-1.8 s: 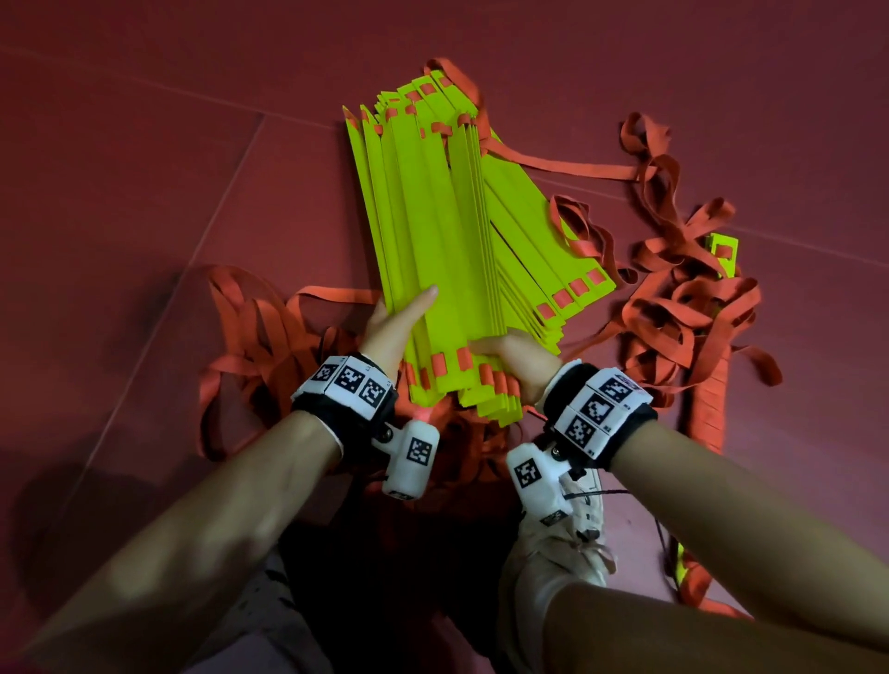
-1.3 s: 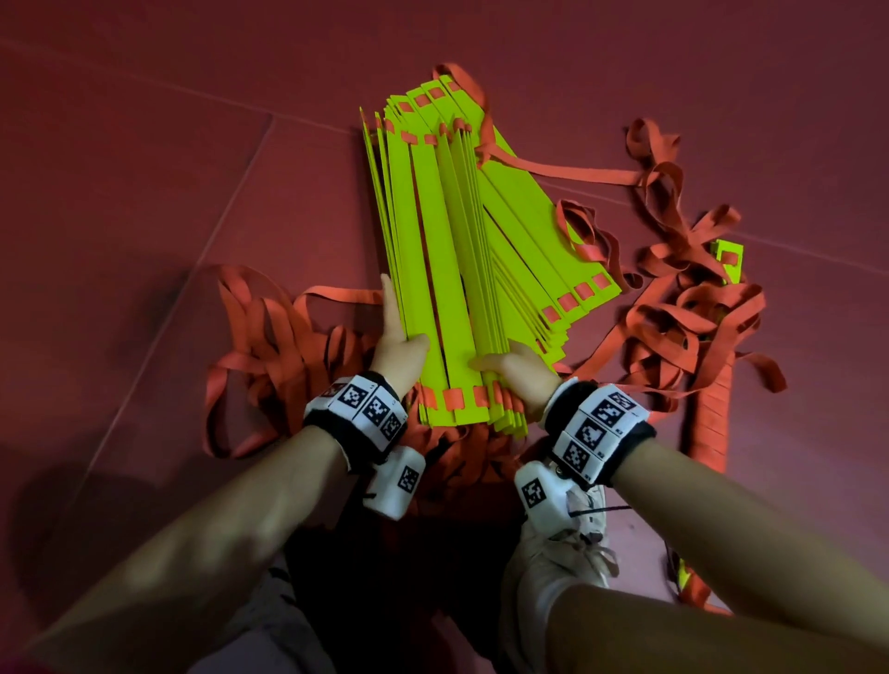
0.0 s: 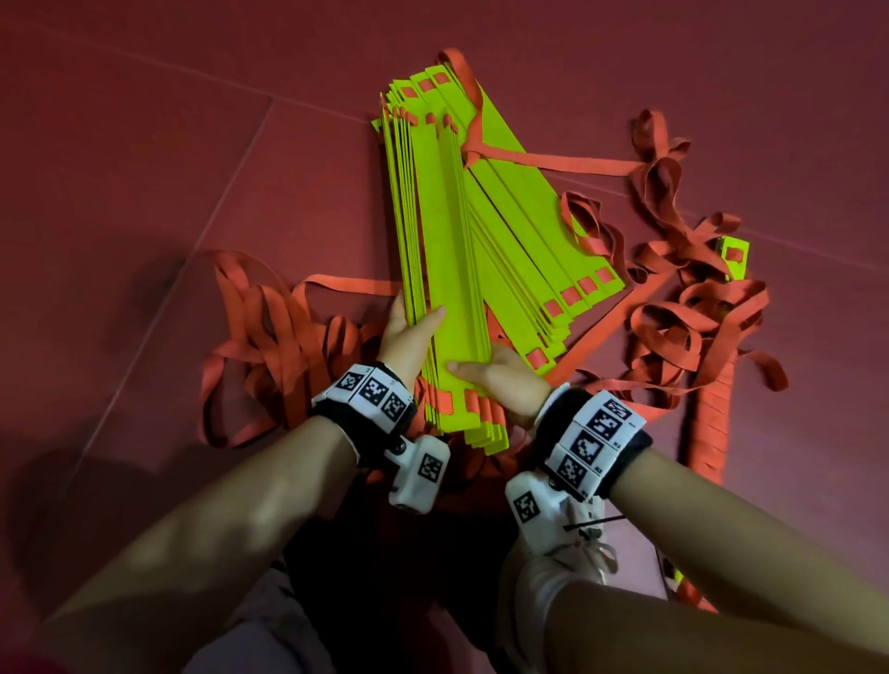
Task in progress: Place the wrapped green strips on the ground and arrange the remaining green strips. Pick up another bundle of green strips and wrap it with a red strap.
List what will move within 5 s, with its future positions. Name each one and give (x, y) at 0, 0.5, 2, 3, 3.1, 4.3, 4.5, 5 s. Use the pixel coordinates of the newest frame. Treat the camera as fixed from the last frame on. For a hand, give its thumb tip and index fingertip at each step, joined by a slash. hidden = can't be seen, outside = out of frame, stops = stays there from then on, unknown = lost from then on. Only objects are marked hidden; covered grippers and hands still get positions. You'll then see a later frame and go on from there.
bundle of green strips: (439, 278) (432, 274) (453, 270) (444, 264) (447, 265) (436, 34) outside hidden
left hand: (443, 307)/(412, 288) (454, 305)/(404, 262) (450, 306)/(420, 279) (464, 299)/(422, 268) (453, 292)/(417, 264) (469, 38)/outside outside unknown
right hand: (452, 360)/(447, 351) (458, 337)/(470, 346) (471, 322)/(486, 320) (473, 326)/(482, 317) (471, 328)/(482, 314) (463, 277)/(492, 194) (480, 77)/(490, 19) unknown

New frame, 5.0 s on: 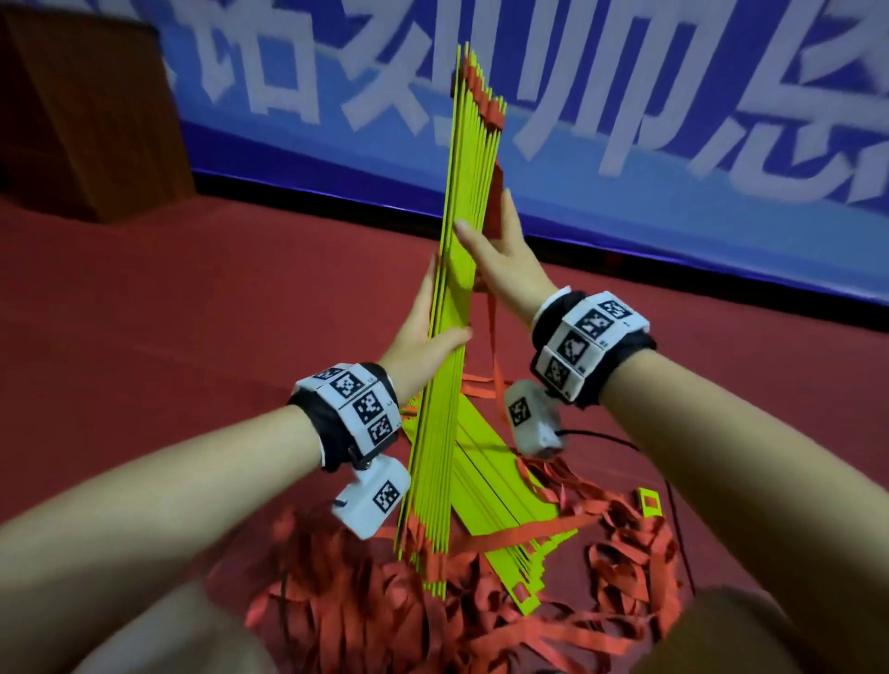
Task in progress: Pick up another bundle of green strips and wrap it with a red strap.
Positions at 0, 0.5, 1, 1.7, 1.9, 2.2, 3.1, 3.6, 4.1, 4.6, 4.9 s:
bundle of green strips: (453, 306) (479, 368) (479, 345) (487, 333) (486, 328) (486, 322) (460, 335) (441, 326) (354, 282) (341, 294) (363, 271)
red strap: (361, 605) (361, 605) (361, 605) (361, 605) (361, 605) (361, 605) (361, 605) (499, 294) (429, 355) (460, 472) (494, 461)
left hand: (470, 327)/(436, 256) (471, 345)/(463, 321) (437, 320)/(442, 298) (453, 317)/(440, 292) (469, 326)/(453, 298) (469, 319)/(458, 277) (479, 363)/(452, 281) (460, 347)/(428, 269) (364, 256)/(293, 219) (338, 262)/(270, 239) (380, 249)/(302, 221)
right hand: (455, 222)/(509, 192) (474, 279)/(495, 252) (490, 269)/(503, 245) (491, 256)/(508, 237) (489, 262)/(499, 240) (488, 254)/(495, 235) (495, 252)/(510, 211) (497, 258)/(478, 253) (404, 420)/(402, 392) (423, 461)/(414, 403) (456, 432)/(436, 390)

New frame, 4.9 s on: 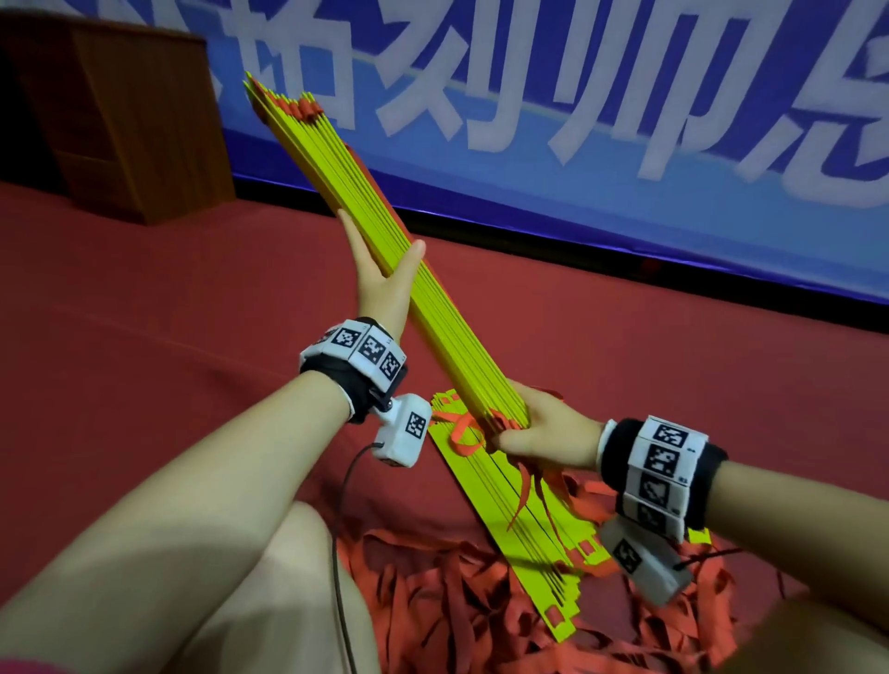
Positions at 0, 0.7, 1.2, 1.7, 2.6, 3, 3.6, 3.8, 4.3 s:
bundle of green strips: (400, 264) (443, 258) (432, 245) (445, 242) (463, 250) (494, 259) (534, 266) (581, 258) (586, 242)
red strap: (528, 472) (555, 465) (572, 413) (602, 326) (571, 384) (572, 431) (514, 304) (546, 282) (610, 363)
left hand: (418, 241)/(339, 212) (479, 272)/(405, 216) (459, 293)/(422, 216) (443, 240)/(413, 194) (486, 270)/(420, 211) (492, 265)/(448, 221) (482, 237)/(501, 228) (509, 290)/(502, 269) (582, 395)/(567, 319)
right hand: (494, 439)/(473, 393) (495, 400)/(497, 401) (550, 455)/(545, 449) (600, 302)/(567, 315) (581, 369)/(547, 327) (550, 348)/(531, 302) (530, 355)/(550, 297) (556, 315)/(570, 277) (570, 265)/(570, 241)

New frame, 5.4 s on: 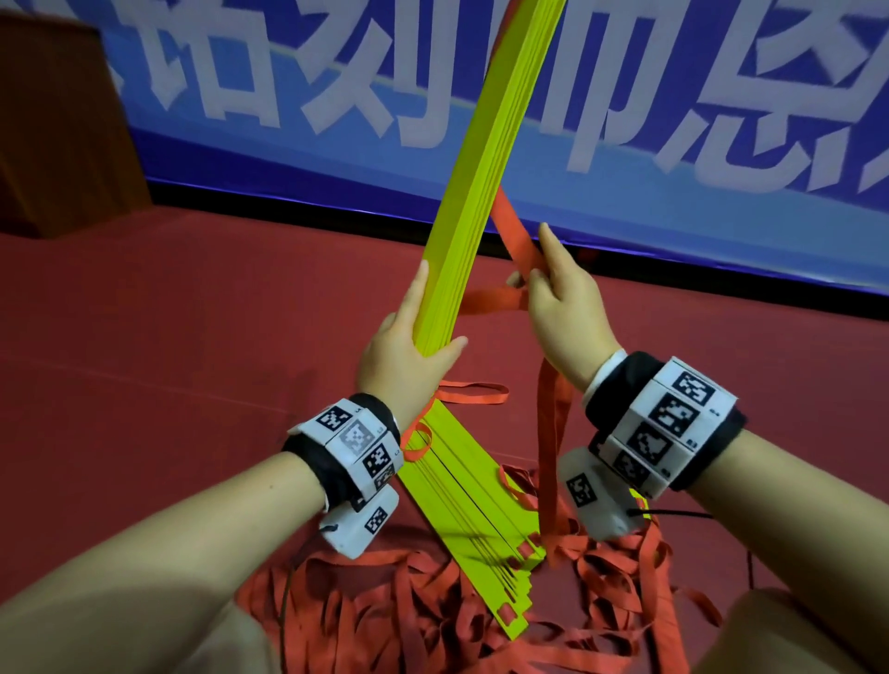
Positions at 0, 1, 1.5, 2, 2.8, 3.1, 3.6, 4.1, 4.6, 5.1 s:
bundle of green strips: (468, 202) (550, 217) (529, 232) (558, 201) (544, 227) (534, 221) (569, 202) (535, 200) (490, 200) (598, 213)
red strap: (528, 264) (524, 194) (521, 194) (539, 180) (530, 187) (524, 195) (545, 212) (522, 214) (508, 290) (544, 267)
left hand: (462, 335)/(418, 255) (495, 343)/(496, 355) (484, 378)/(440, 285) (492, 331)/(463, 265) (501, 381)/(475, 293) (498, 356)/(457, 271) (467, 333)/(468, 288) (495, 375)/(494, 341) (469, 335)/(442, 285) (481, 321)/(484, 279)
right hand: (532, 271)/(538, 224) (518, 232)/(571, 195) (503, 276)/(500, 294) (517, 237)/(602, 185) (514, 249)/(598, 190) (517, 249)/(579, 199) (496, 236)/(581, 196) (522, 232)/(525, 207) (528, 303)/(524, 308) (512, 257)/(543, 249)

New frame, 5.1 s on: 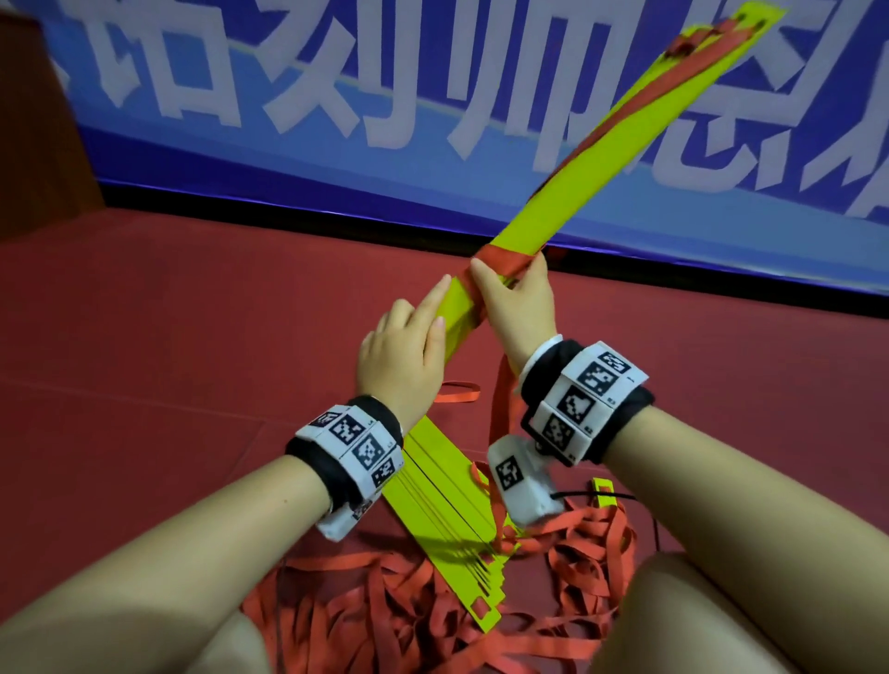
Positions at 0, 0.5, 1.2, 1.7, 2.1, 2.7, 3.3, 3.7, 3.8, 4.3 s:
bundle of green strips: (549, 211) (488, 228) (486, 190) (517, 223) (456, 203) (452, 217) (475, 179) (438, 171) (437, 171) (465, 175)
red strap: (500, 264) (467, 273) (440, 260) (464, 279) (438, 275) (424, 292) (451, 247) (423, 234) (424, 233) (451, 235)
left hand: (439, 318)/(442, 277) (446, 363)/(442, 323) (410, 332)/(395, 254) (444, 344)/(435, 306) (437, 360)/(443, 380) (405, 320)/(394, 275) (447, 341)/(429, 281) (426, 310)/(386, 249) (398, 306)/(385, 249) (445, 341)/(416, 279)
right hand: (468, 256)/(499, 247) (460, 275)/(464, 264) (440, 261)/(499, 209) (464, 269)/(494, 242) (436, 268)/(452, 224) (415, 271)/(465, 230) (441, 255)/(462, 202) (432, 244)/(461, 195) (414, 245)/(468, 191) (427, 261)/(461, 206)

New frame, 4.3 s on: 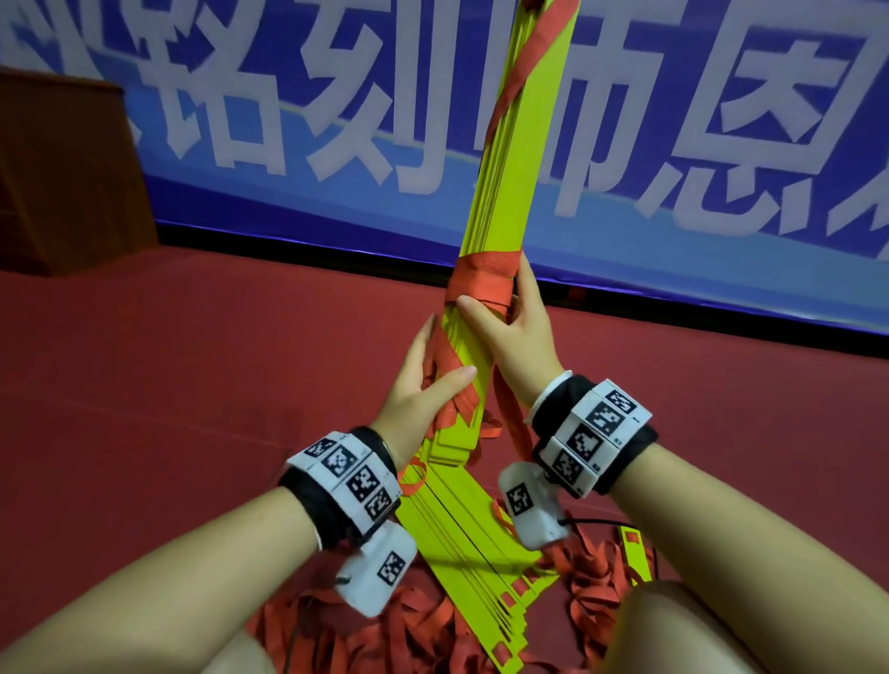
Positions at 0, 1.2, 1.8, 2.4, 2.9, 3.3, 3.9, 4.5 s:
bundle of green strips: (497, 229) (456, 183) (433, 186) (503, 164) (488, 144) (422, 164) (464, 171) (501, 224)
red strap: (483, 281) (438, 277) (425, 269) (449, 284) (453, 275) (414, 274) (433, 278) (463, 308)
left hand: (476, 376)/(450, 319) (445, 345)/(442, 323) (432, 328)/(390, 268) (449, 367)/(423, 290) (468, 337)/(447, 286) (432, 315)/(396, 263) (452, 326)/(400, 256) (462, 363)/(461, 327)
right hand: (462, 303)/(493, 255) (430, 287)/(466, 230) (425, 276)/(447, 222) (438, 254)/(466, 219) (462, 241)/(466, 214) (460, 311)/(448, 290) (481, 249)/(485, 241) (475, 260)/(489, 230)

